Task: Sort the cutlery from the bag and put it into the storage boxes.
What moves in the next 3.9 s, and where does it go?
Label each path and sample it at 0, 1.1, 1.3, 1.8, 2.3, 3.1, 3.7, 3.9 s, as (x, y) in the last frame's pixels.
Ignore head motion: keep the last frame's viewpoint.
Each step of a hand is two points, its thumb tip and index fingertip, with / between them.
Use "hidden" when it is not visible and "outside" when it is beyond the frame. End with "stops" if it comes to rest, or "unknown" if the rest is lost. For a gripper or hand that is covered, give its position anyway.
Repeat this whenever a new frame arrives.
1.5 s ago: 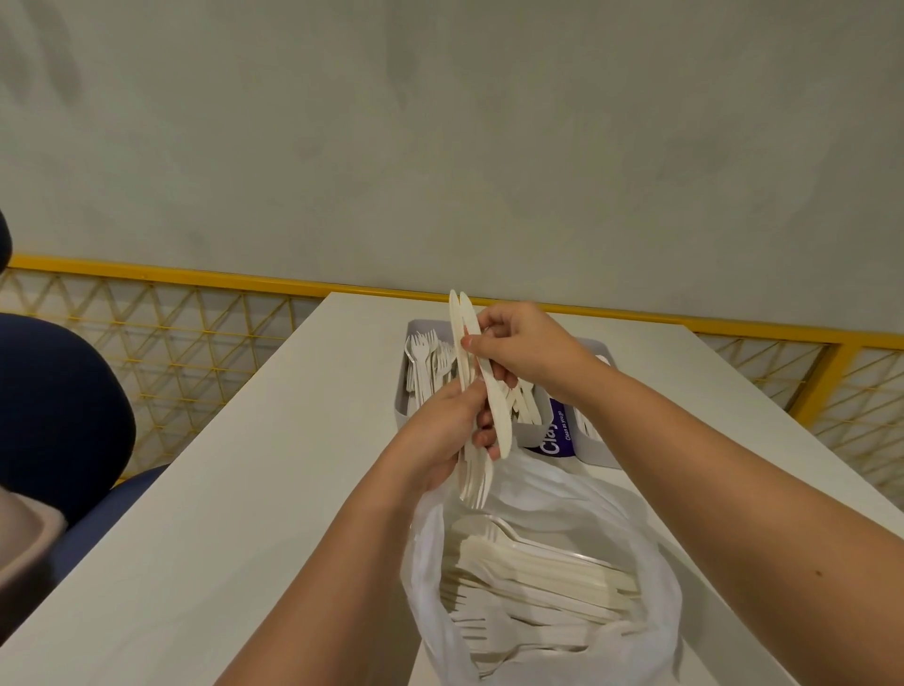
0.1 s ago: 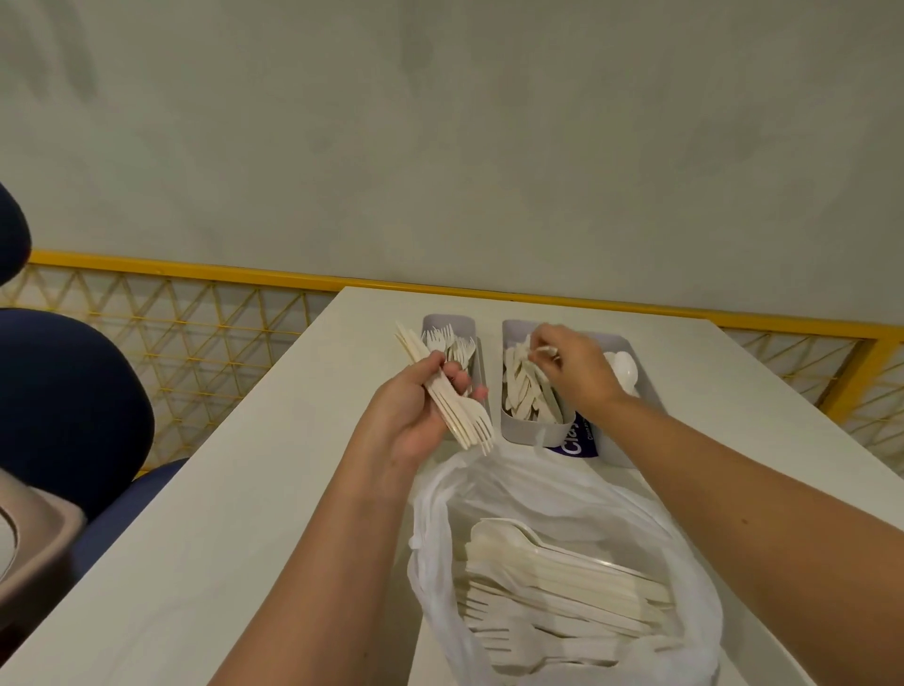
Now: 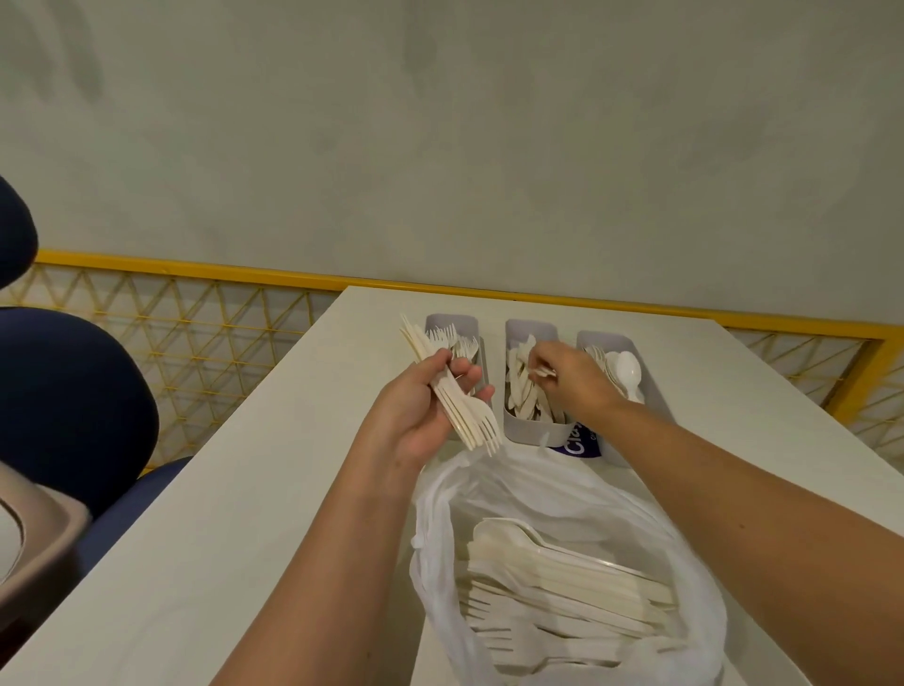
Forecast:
white plastic bag: (565, 573) (565, 573) (565, 573) (565, 573) (565, 573) (565, 573) (565, 573) (560, 607)
bunch of white forks and knives: (452, 388) (399, 381) (398, 380) (399, 379) (402, 372) (531, 377) hidden hidden
white plastic fork: hidden (492, 330) (477, 344) (459, 371) hidden hidden hidden hidden
left hand: (453, 352)/(456, 355) (414, 348)/(422, 341) (410, 345)/(425, 339) (416, 349)/(432, 341) (409, 340)/(428, 361) (506, 404)/(518, 402) (512, 487)/(523, 488) (490, 537)/(492, 511)
right hand: (539, 372)/(532, 370) (511, 314)/(512, 313) (490, 303)/(485, 308) (451, 343)/(453, 317) (412, 398)/(399, 394) (550, 374)/(547, 384) (545, 548)/(528, 545) outside/(517, 598)

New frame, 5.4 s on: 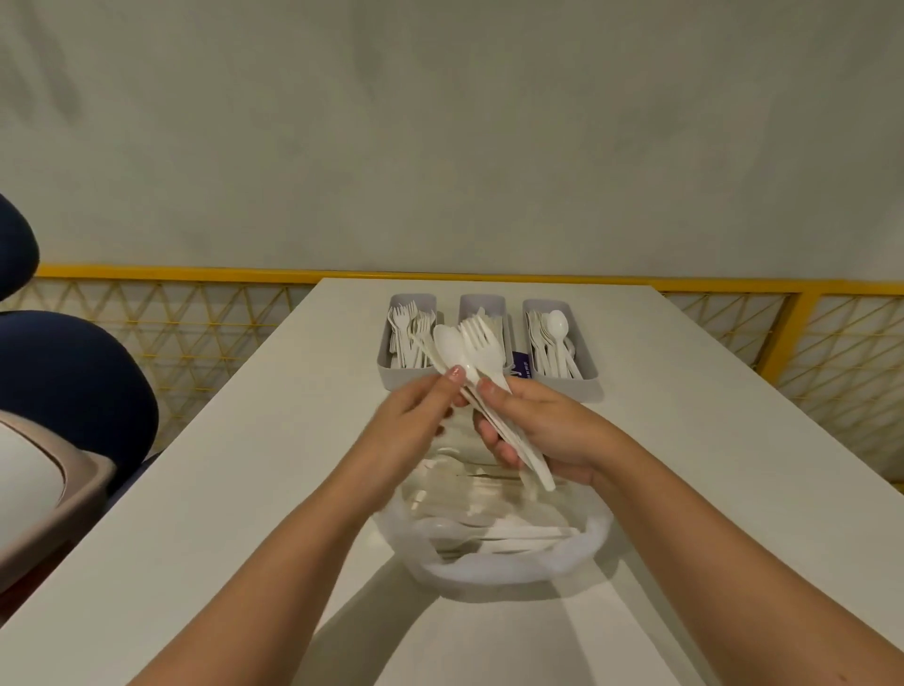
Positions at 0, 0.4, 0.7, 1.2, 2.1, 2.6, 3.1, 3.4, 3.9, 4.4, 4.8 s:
bunch of mixed white cutlery: (489, 396) (455, 398) (452, 404) (439, 408) (369, 334) (368, 336) (372, 343) (390, 346) (410, 341) stops
white plastic fork: hidden hidden hidden (465, 370) (469, 337) (413, 326) hidden hidden hidden hidden hidden
white plastic spoon: hidden hidden hidden hidden (361, 318) (357, 319) (363, 330) (391, 312) (547, 337) (522, 330) (522, 330)
few cream plastic knives: hidden hidden hidden hidden hidden hidden hidden hidden hidden (448, 357) (450, 337)
left hand: (460, 370)/(477, 390) (452, 371)/(476, 366) (454, 375)/(473, 371) (444, 370)/(458, 368) (372, 297)/(381, 304) (371, 307)/(378, 308) (377, 326)/(385, 324) (399, 331)/(408, 317) (422, 329)/(432, 316) (431, 332)/(450, 316) (421, 324)/(436, 331)
right hand: (472, 380)/(457, 407) (457, 374)/(439, 396) (456, 378)/(447, 406) (460, 373)/(458, 375) (463, 345)/(458, 333) (407, 329)/(402, 313) (376, 330)/(379, 335) (404, 319)/(403, 325) (562, 353)/(564, 336) (414, 313)/(417, 309) (416, 294)/(412, 302)

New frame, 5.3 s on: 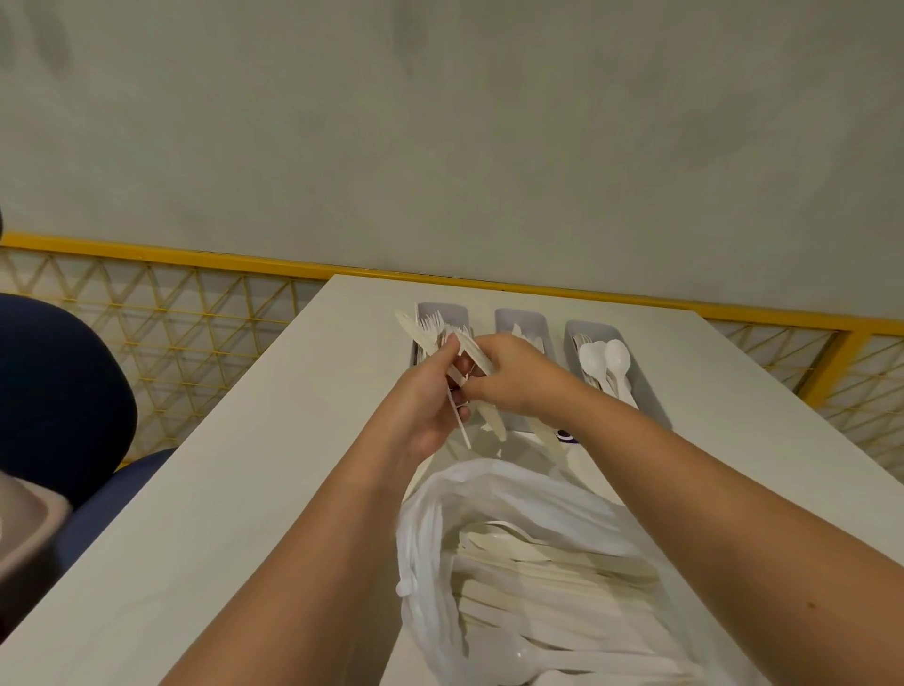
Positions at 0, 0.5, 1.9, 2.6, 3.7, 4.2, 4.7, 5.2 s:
white plastic bag: (562, 580) (562, 580) (562, 580) (562, 580) (545, 589) (545, 586) (542, 577) (546, 567)
few cream plastic knives: (487, 379) (481, 385) (518, 348) hidden hidden hidden hidden hidden
white plastic fork: hidden (418, 347) (421, 358) (439, 359) hidden hidden hidden hidden
bunch of mixed white cutlery: hidden hidden hidden hidden hidden (540, 555) (546, 544) (593, 523)
left hand: (456, 334)/(482, 360) (447, 337)/(461, 342) (423, 339)/(454, 344) (416, 352)/(435, 363) (452, 545)/(490, 491) (457, 557)/(477, 468) stops
right hand: (460, 387)/(454, 381) (463, 341)/(446, 371) (449, 375)/(438, 385) (454, 365)/(450, 362) (534, 602)/(521, 532) (562, 588)/(550, 559) (582, 580)/(572, 570) (597, 571)/(574, 564)

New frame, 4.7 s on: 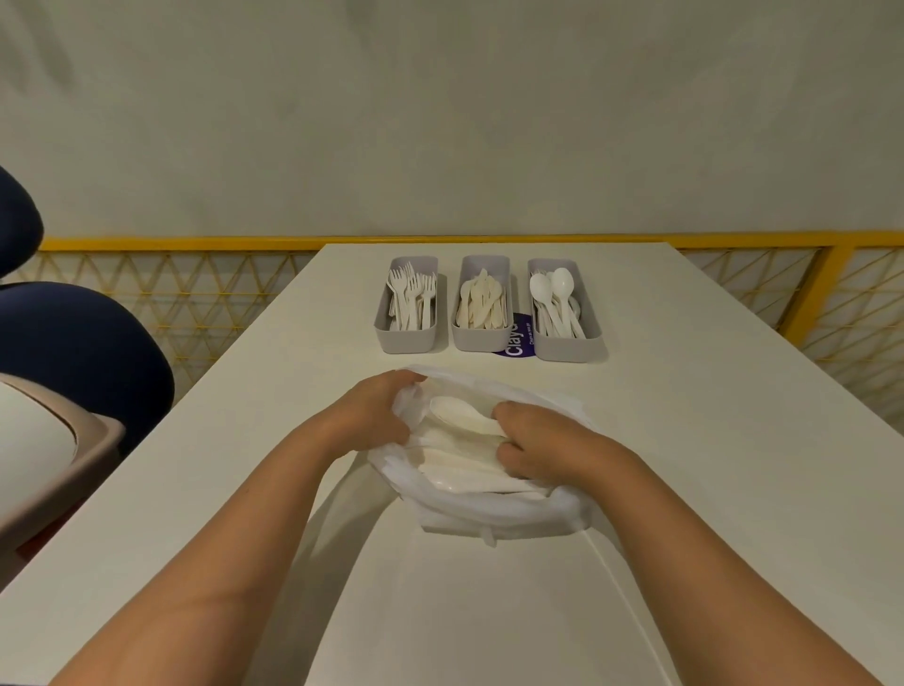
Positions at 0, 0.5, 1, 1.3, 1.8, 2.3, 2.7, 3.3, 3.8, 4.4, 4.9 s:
bunch of mixed white cutlery: (473, 420) (504, 398) (555, 334) (490, 366) (449, 367) (442, 343) (458, 364) (444, 356) (442, 340) (434, 298) (420, 300)
few cream plastic knives: hidden hidden hidden hidden (511, 339) (498, 336) (488, 333) (502, 357) (515, 331) (492, 301) (469, 302)
white plastic spoon: hidden hidden hidden hidden hidden hidden hidden (459, 385) (453, 356) (444, 320) (430, 318)
left hand: (404, 432)/(425, 376) (405, 434)/(424, 378) (426, 396)/(436, 370) (494, 318)/(513, 352) (446, 327)/(464, 339) (462, 326)/(488, 327) (464, 339)/(477, 327) (462, 318)/(474, 331) (446, 326)/(455, 314) (442, 286)/(450, 267) (428, 289)/(439, 266)
right hand: (499, 443)/(495, 439) (508, 433)/(489, 429) (527, 332)/(512, 310) (462, 359)/(453, 369) (484, 338)/(479, 356) (456, 353)/(452, 359) (452, 354)/(460, 362) (464, 351)/(455, 367) (489, 328)/(487, 336) (486, 288)/(482, 292) (429, 255)/(427, 266)

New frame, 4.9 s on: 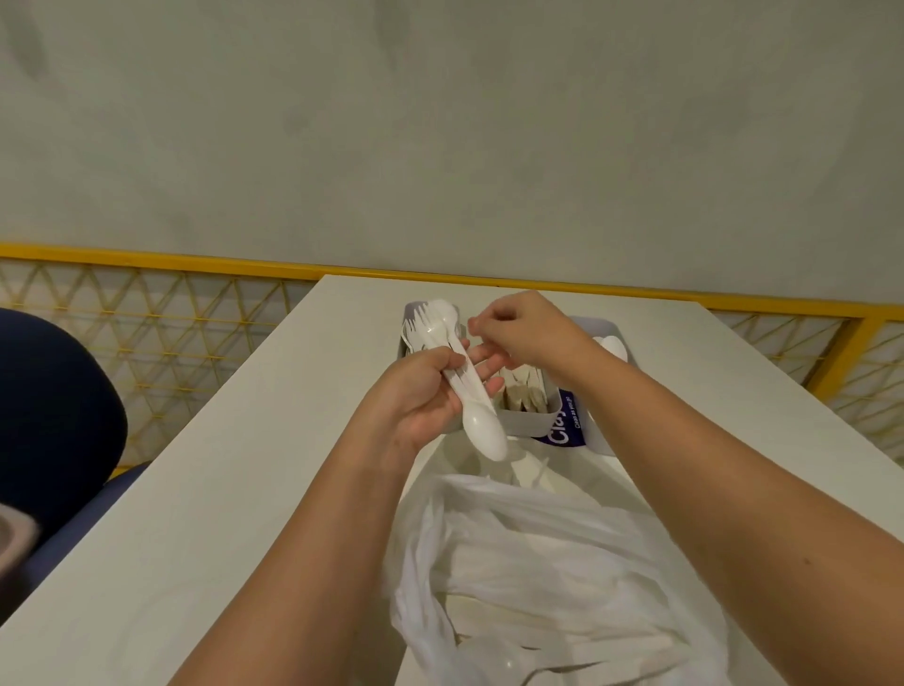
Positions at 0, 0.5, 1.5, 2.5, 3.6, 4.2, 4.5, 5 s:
white plastic spoon: (455, 354) (518, 302) (516, 343) hidden (610, 376) hidden hidden hidden
white plastic spoon: (470, 403) (478, 411) (589, 268) (496, 376) (617, 376) hidden hidden hidden
white plastic fork: hidden hidden hidden hidden (463, 389) (441, 341) (429, 353) (433, 368)
left hand: (470, 365)/(486, 338) (481, 371)/(494, 361) (459, 346)/(450, 376) (474, 324)/(488, 368) (480, 360)/(496, 362) (413, 338)/(436, 362) (402, 388)/(397, 362) (396, 388)/(385, 366)
right hand: (471, 320)/(466, 333) (501, 286)/(490, 296) (512, 293)/(491, 302) (494, 392)/(503, 383) (598, 370)/(602, 330) (448, 368)/(442, 375) (439, 370)/(431, 360) (438, 375)/(429, 371)

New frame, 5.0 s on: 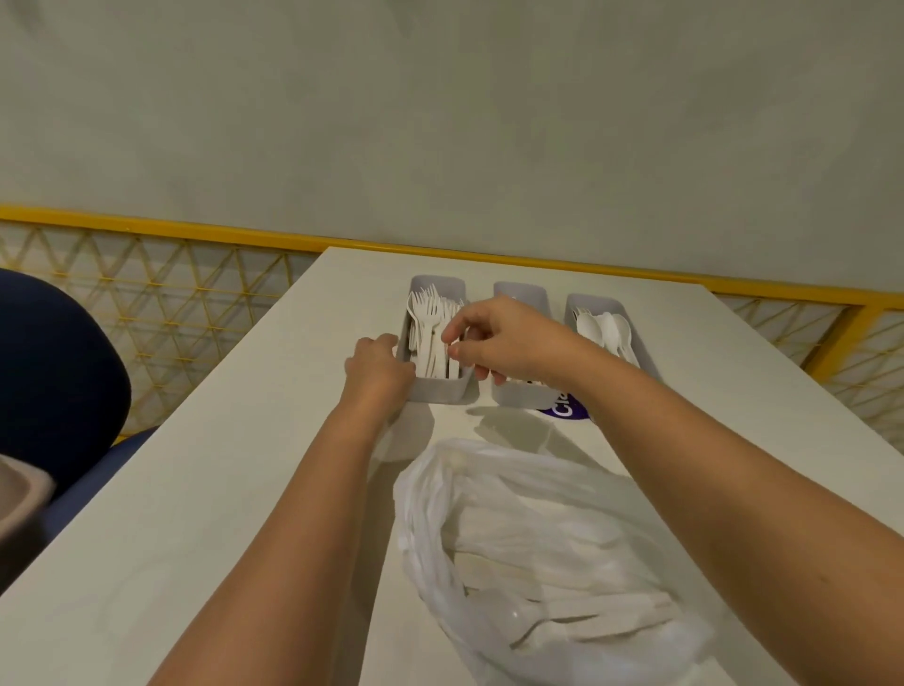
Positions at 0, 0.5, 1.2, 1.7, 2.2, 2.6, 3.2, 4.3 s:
white plastic bag: (548, 559) (548, 559) (518, 540) (530, 522) (547, 520) (542, 505) (564, 538) (576, 562)
bunch of mixed white cutlery: hidden (571, 616) (517, 545) (535, 526) (581, 475) (580, 467) (643, 446) (595, 449)
white plastic spoon: hidden hidden hidden hidden hidden hidden (669, 419) (608, 407)
left hand: (406, 358)/(394, 336) (534, 459)/(540, 469) (483, 636)/(510, 475) (512, 597)/(519, 471) (522, 526)/(502, 542) (479, 460)/(482, 463) (507, 538)/(491, 535) (581, 388)/(612, 412)
right hand: (451, 344)/(441, 340) (538, 568)/(518, 552) (553, 586)/(551, 554) (565, 560)/(568, 554) (585, 516)/(582, 511) (574, 507)/(570, 498) (606, 446)/(606, 442) (559, 417)/(555, 451)

